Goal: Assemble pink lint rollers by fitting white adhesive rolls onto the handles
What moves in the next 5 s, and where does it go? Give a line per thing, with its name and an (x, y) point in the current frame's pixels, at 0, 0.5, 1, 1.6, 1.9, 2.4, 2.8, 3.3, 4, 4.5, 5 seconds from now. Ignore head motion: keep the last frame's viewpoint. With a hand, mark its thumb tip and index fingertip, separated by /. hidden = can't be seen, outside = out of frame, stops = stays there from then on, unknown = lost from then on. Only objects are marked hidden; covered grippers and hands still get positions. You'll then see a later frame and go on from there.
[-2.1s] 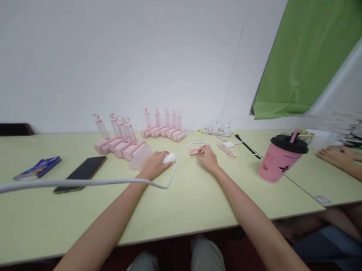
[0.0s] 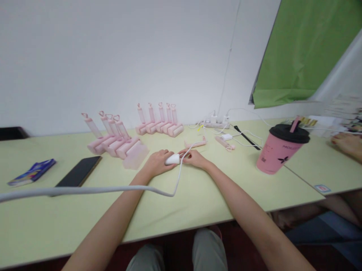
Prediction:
white adhesive roll: (172, 160) (179, 153) stops
left hand: (176, 164)/(174, 157) (184, 157)/(180, 150) stops
right hand: (181, 161)/(178, 155) (186, 153)/(183, 148) (186, 155)/(183, 149) (189, 155)/(185, 150) (187, 155)/(186, 149) (190, 154)/(186, 148) stops

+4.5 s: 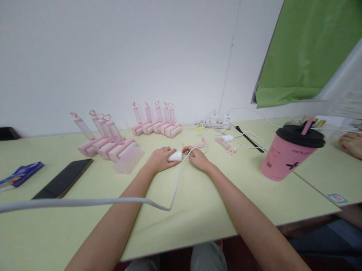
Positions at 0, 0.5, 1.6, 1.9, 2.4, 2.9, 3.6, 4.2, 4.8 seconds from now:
left hand: (179, 162)/(176, 154) (179, 161)/(175, 153) (180, 163)/(177, 155) (179, 164)/(177, 155) (179, 164)/(177, 156) (180, 163)/(176, 156) (180, 163)/(176, 155) (178, 162)/(175, 154) (174, 157)/(173, 147)
right hand: (192, 158)/(183, 152) (190, 157)/(183, 152) (184, 161)/(179, 152) (185, 161)/(179, 154) (184, 162)/(179, 153) (185, 163)/(179, 153) (185, 161)/(180, 152) (194, 153)/(192, 146) (185, 157)/(184, 148)

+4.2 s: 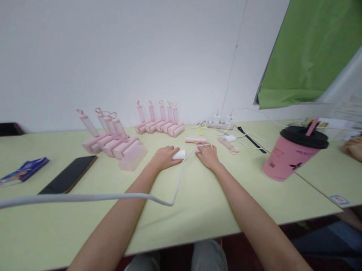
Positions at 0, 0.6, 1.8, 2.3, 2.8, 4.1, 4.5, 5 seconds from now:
white adhesive roll: (178, 155) (185, 152) (184, 149) (182, 155) (183, 151) stops
left hand: (182, 160)/(179, 153) (178, 155)/(177, 146) (175, 144)/(179, 140) (169, 148)/(168, 142) (170, 149)/(170, 144) (151, 152)/(154, 150) (157, 150)/(159, 145) (168, 151)/(170, 143)
right hand: (197, 152)/(196, 145) (188, 156)/(187, 147) (190, 153)/(190, 145) (188, 157)/(186, 149) (201, 148)/(197, 150) (190, 158)/(187, 147) (199, 148)/(195, 142) (196, 155)/(196, 147)

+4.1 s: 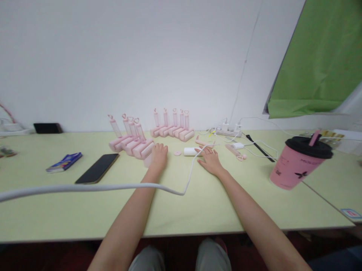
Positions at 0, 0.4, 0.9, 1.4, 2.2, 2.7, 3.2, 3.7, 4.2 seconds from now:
small round pink end cap: hidden (207, 151) (207, 153) (200, 151) (196, 146) (196, 145) hidden hidden hidden
left hand: (165, 152)/(167, 151) (171, 150)/(172, 147) (180, 153)/(182, 146) (193, 157)/(195, 148) (197, 153)/(194, 141) (194, 153)/(194, 145) (194, 150)/(194, 145) (193, 146)/(193, 149) unknown
right hand: (199, 160)/(196, 150) (207, 152)/(205, 146) (204, 158)/(205, 150) (199, 155)/(198, 146) (196, 148)/(197, 141) (193, 155)/(193, 142) (193, 157)/(193, 143) (198, 155)/(194, 144) (192, 160)/(191, 147)

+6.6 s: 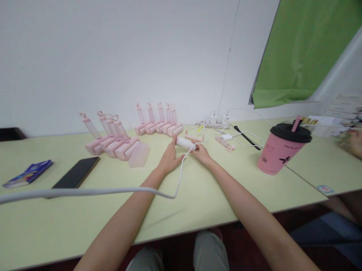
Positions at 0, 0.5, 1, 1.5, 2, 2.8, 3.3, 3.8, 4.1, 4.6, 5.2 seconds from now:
pink handle with heart loop: (225, 143) (225, 143) (225, 143) (225, 143) (219, 142) (191, 149) (192, 157) (192, 159) stops
left hand: (186, 156)/(177, 136) (181, 156)/(179, 143) (169, 147)/(171, 143) (171, 149)/(174, 147) (172, 149)/(175, 148) (186, 154)/(189, 146) (188, 159)/(193, 152) (193, 162)/(188, 160) (194, 162)/(188, 160) (194, 164)/(189, 161) (197, 164)/(191, 161)
right hand: (189, 151)/(190, 142) (192, 150)/(193, 141) (202, 151)/(199, 152) (220, 145)/(222, 138) (223, 141)/(219, 140) (203, 135)/(198, 135) (201, 137)/(197, 139) unknown

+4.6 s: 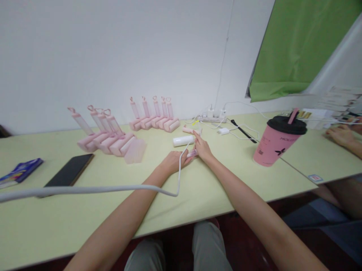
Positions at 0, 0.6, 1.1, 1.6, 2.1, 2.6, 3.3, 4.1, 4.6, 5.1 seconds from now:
white adhesive roll: (183, 141) (183, 141) (183, 141) (183, 141) (183, 141) (183, 141) (183, 141) (183, 141) (183, 141) (176, 147)
pink handle with heart loop: (192, 154) (192, 155) (184, 140) (172, 137) (183, 151) (187, 156) (185, 152) (204, 135) (215, 144) (211, 139)
left hand: (191, 159)/(186, 156) (194, 158)/(188, 156) (180, 151)/(173, 148) (168, 145)/(164, 142) (179, 154)/(179, 150) (183, 157)/(181, 156) (186, 156)/(184, 153) (169, 147)/(168, 137) (169, 150)/(168, 140) (173, 152)/(175, 142)
right hand: (195, 139)/(193, 132) (195, 142)/(191, 134) (197, 134)/(200, 126) (191, 143)/(184, 137) (188, 151)/(189, 150) (190, 155)/(192, 155) (188, 154)/(188, 152) (204, 137)/(208, 131) (196, 143)/(196, 136) (182, 148)/(179, 140)

